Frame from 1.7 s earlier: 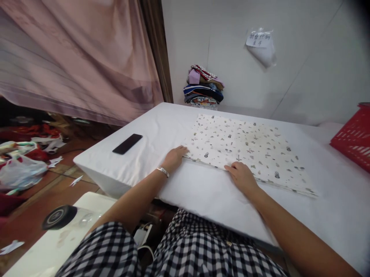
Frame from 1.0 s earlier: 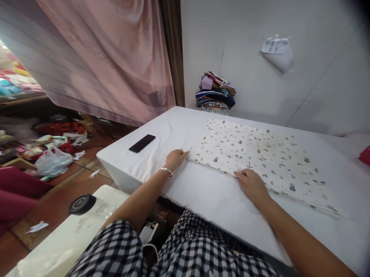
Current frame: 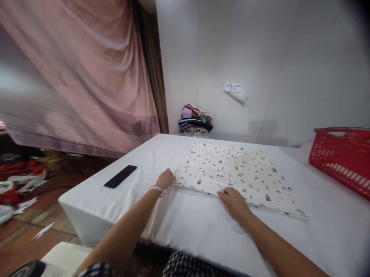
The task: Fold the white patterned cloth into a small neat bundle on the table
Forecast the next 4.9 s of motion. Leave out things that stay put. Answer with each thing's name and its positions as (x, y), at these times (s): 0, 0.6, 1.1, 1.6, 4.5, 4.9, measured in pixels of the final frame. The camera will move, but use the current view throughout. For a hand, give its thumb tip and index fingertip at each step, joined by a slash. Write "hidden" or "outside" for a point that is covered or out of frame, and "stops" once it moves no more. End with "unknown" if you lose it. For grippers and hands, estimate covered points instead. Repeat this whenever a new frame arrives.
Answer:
white patterned cloth: (231, 170) (224, 166) stops
left hand: (172, 179)/(172, 177) (182, 173)/(182, 168) (190, 182)/(195, 178) (190, 178)/(192, 171) (192, 170)/(191, 164) (189, 173)/(187, 166)
right hand: (223, 196)/(218, 195) (219, 194)/(218, 195) (260, 189)/(257, 181) (279, 195)/(278, 190) unknown

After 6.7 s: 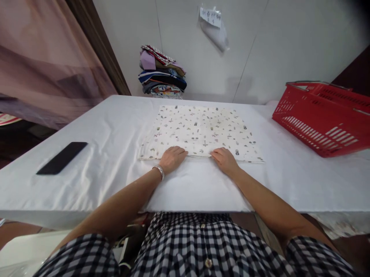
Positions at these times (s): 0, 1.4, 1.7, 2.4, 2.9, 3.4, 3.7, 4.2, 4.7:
left hand: (184, 155)/(187, 155) (189, 159)/(189, 158) (189, 157)/(190, 160) (189, 160)/(190, 161) (196, 158)/(197, 161) (201, 157)/(204, 156) (200, 156)/(202, 157) (200, 155)/(201, 154) (200, 155)/(202, 154)
right hand: (213, 156)/(209, 156) (214, 157)/(211, 160) (210, 158)/(210, 159) (211, 159)/(212, 163) (212, 158)/(211, 161) (212, 158)/(211, 161) (211, 158)/(210, 160) (230, 158)/(224, 151) (263, 158)/(262, 159)

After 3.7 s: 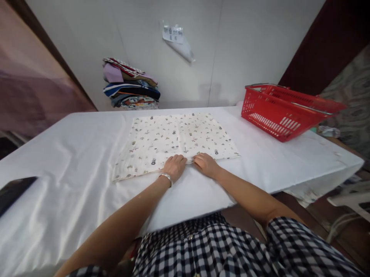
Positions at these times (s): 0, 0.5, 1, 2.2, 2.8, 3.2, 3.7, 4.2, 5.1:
left hand: (183, 163)/(185, 164) (183, 162)/(184, 161) (183, 162)/(185, 161) (183, 165)/(186, 165) (185, 166)/(185, 165) (184, 167)/(185, 166) (162, 166)/(168, 165) (140, 172)/(147, 171) (136, 173)/(145, 170)
right hand: (193, 163)/(194, 165) (212, 159)/(205, 154) (240, 153)/(240, 154) (238, 154)/(242, 156) (197, 168)/(190, 164) (189, 165)/(185, 167) (191, 163)/(185, 167) (191, 163)/(188, 166) (170, 169)/(167, 170)

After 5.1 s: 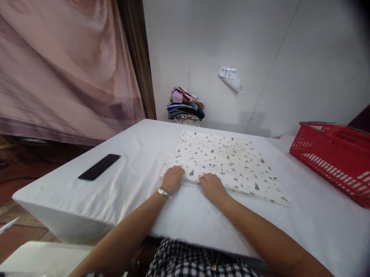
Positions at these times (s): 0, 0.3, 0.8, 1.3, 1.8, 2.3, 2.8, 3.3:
white patterned cloth: (219, 160) (222, 159) (222, 161) (223, 163) (222, 162) (222, 163) (221, 162) (210, 159)
left hand: (177, 176)/(184, 176) (167, 173)/(174, 171) (161, 176)/(168, 177) (168, 153)/(168, 155) (174, 151)/(175, 150) (176, 151)/(176, 153) (174, 149)/(176, 152) (176, 147)/(176, 152)
right hand: (205, 183)/(201, 183) (205, 183)/(199, 181) (203, 184)/(198, 184) (201, 186)/(196, 184) (203, 186)/(196, 184) (205, 186)/(196, 185) (203, 186)/(196, 184) (263, 162)/(261, 161)

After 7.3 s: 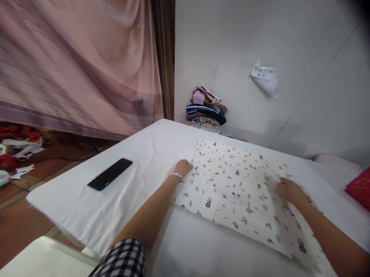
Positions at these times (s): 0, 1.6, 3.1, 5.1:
white patterned cloth: (243, 189) (236, 187) (236, 187) (232, 176)

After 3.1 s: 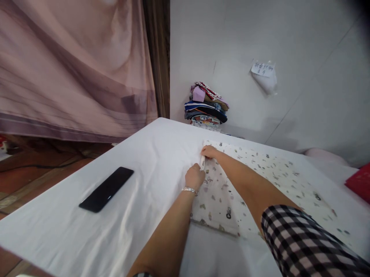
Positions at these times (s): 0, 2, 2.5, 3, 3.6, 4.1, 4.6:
white patterned cloth: (253, 191) (248, 179) (248, 179) (246, 179) (251, 185) (255, 186) (267, 195)

